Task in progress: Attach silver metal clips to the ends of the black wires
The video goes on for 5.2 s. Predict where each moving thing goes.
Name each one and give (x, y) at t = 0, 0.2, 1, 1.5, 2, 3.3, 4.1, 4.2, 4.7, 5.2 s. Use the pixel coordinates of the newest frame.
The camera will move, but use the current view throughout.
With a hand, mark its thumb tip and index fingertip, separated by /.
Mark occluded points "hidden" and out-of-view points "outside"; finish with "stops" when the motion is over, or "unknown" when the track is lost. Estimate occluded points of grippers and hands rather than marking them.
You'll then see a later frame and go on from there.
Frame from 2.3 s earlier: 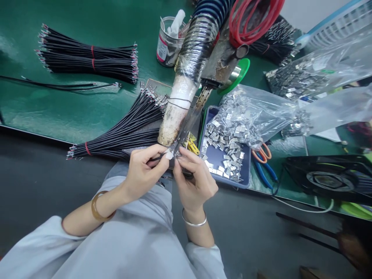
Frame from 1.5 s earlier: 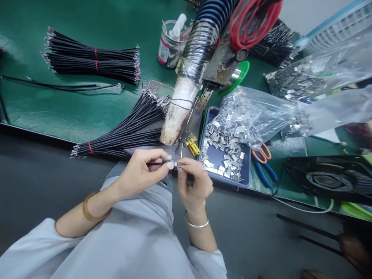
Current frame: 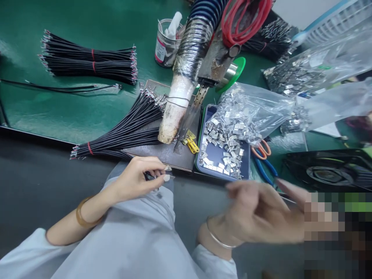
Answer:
black wire: hidden hidden (160, 170) (153, 162) (157, 161) (156, 156) (155, 154) (155, 155) stops
silver metal clip: hidden hidden hidden (179, 160) (173, 157) (176, 154) stops
thin solder wire: hidden hidden (218, 109) (192, 138) hidden (193, 137) (190, 134) (192, 136) (190, 138) (187, 140)
left hand: (167, 174)/(167, 178) (159, 150)/(162, 155) (165, 165)/(168, 168) (168, 161)/(166, 162) (170, 162)/(167, 168) (172, 156)/(174, 161) (169, 151)/(173, 159) stops
right hand: (228, 177)/(235, 169) (216, 146)/(221, 152) (220, 152)/(221, 158) (181, 164)/(178, 166) (174, 161)/(171, 162) (178, 162)/(176, 167) (176, 160)/(175, 164) (177, 161)/(176, 166) (176, 159)/(175, 161) (176, 158)/(175, 161)

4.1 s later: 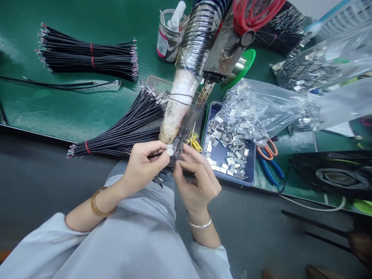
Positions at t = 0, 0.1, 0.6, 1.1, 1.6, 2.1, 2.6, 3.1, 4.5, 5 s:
black wire: (156, 154) (155, 155) (156, 157) (157, 157) (158, 156) (158, 158) (160, 160) (155, 163) (156, 159) (156, 158)
silver metal clip: (177, 153) (177, 154) (177, 154) (177, 153) (178, 154) (178, 153) (181, 160) (177, 164) (177, 154) (177, 154)
thin solder wire: (193, 133) (195, 135) (192, 137) (189, 139) (192, 133) (191, 139) (190, 146) hidden hidden hidden
left hand: (171, 151)/(175, 160) (171, 152)/(175, 160) (172, 153)/(176, 159) (171, 154)/(176, 161) (172, 153)/(175, 160) (170, 153)/(172, 163) (168, 159)/(170, 168) (168, 163)/(170, 170) (168, 154)/(173, 162) (169, 154)/(174, 161)
right hand: (177, 160)/(176, 165) (178, 161)/(177, 167) (178, 160)/(177, 162) (177, 158)/(177, 161) (177, 161)/(177, 166) (177, 157)/(176, 160) (185, 164)/(189, 167) (183, 156)/(186, 164) (178, 161)/(179, 167) (179, 159)/(179, 164)

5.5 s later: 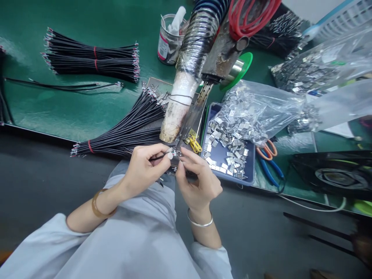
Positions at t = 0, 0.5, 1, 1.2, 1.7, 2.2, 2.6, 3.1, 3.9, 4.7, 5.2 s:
black wire: (157, 158) (156, 160) (155, 158) (156, 159) (158, 156) (159, 158) (155, 158) (155, 157) (157, 155) (159, 160) (150, 175)
silver metal clip: (176, 154) (178, 164) (177, 155) (177, 153) (177, 152) (177, 154) (176, 159) (177, 155) (177, 151) (177, 153) (173, 172)
left hand: (168, 155)/(174, 161) (170, 163)/(171, 169) (169, 156)/(172, 165) (169, 155)/(171, 164) (169, 152)/(173, 161) (170, 156)/(171, 164) (169, 157)/(169, 168) (168, 157)/(166, 167) (168, 150)/(173, 159) (168, 153)/(171, 162) (165, 171)/(164, 177)
right hand: (178, 161)/(178, 166) (183, 158)/(183, 162) (179, 160)/(178, 164) (178, 159)/(175, 163) (177, 154)/(176, 159) (178, 158)/(175, 163) (183, 159)/(183, 163) (218, 176)/(231, 172) (178, 158)/(177, 165) (179, 161)/(178, 170) unknown

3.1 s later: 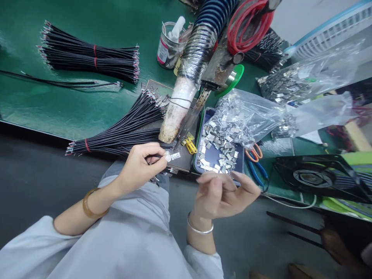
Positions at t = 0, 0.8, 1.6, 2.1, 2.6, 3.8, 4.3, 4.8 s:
black wire: (154, 157) (156, 155) (158, 160) (148, 175) hidden hidden hidden hidden
silver metal clip: (175, 156) (175, 151) (175, 154) (170, 172) (168, 175) hidden hidden hidden
silver metal clip: hidden hidden hidden hidden hidden (189, 160) (174, 159) (172, 156)
thin solder wire: hidden (193, 136) hidden hidden (215, 119) hidden hidden hidden
left hand: (167, 157)/(165, 167) (167, 150)/(172, 159) (167, 154)/(170, 162) (163, 171)/(162, 177) (164, 146)/(165, 152) (171, 162)/(168, 163) (172, 164)/(171, 168) (169, 161)/(164, 170)
right hand: (214, 175)/(226, 171) (176, 158)/(175, 164) (177, 161)/(176, 169) unknown

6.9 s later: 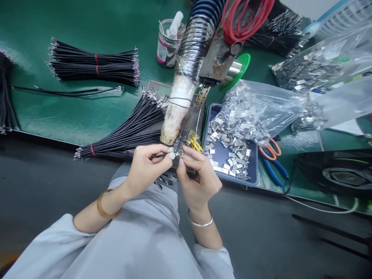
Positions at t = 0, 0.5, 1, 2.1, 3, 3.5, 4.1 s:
black wire: (158, 156) (159, 158) (159, 157) (158, 158) (158, 155) (162, 164) hidden
silver metal clip: (178, 153) (179, 156) (179, 156) (181, 159) (178, 153) (182, 162) (173, 175)
left hand: (173, 157)/(180, 160) (173, 160)/(178, 163) (171, 159)/(179, 161) (171, 159)/(175, 165) (170, 153)/(176, 160) (170, 161)/(174, 170) (162, 143)/(162, 147)
right hand: (180, 158)/(180, 163) (181, 161)/(180, 169) (179, 162)/(179, 169) (189, 168)/(192, 167) (179, 158)/(178, 161) (193, 170)/(193, 172) (228, 141)/(229, 145)

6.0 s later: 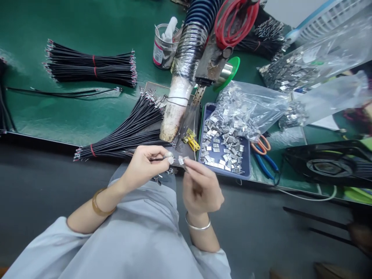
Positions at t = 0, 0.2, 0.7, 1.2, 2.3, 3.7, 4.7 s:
silver metal clip: (181, 160) (177, 160) (178, 152) (177, 148) (179, 151) (177, 158) (178, 150)
thin solder wire: (191, 135) (191, 140) (192, 135) (193, 129) hidden hidden (195, 126)
left hand: (175, 161)/(171, 164) (173, 161)/(170, 164) (171, 154)/(171, 161) (171, 151)/(175, 156) (172, 154)/(177, 157) (169, 165)/(170, 172) (173, 151)/(172, 160)
right hand: (184, 169)/(182, 168) (182, 165)/(179, 167) (178, 163)/(176, 168) (180, 158)/(180, 162) (180, 157)/(180, 161) (176, 162)/(172, 166) (179, 155)/(179, 159)

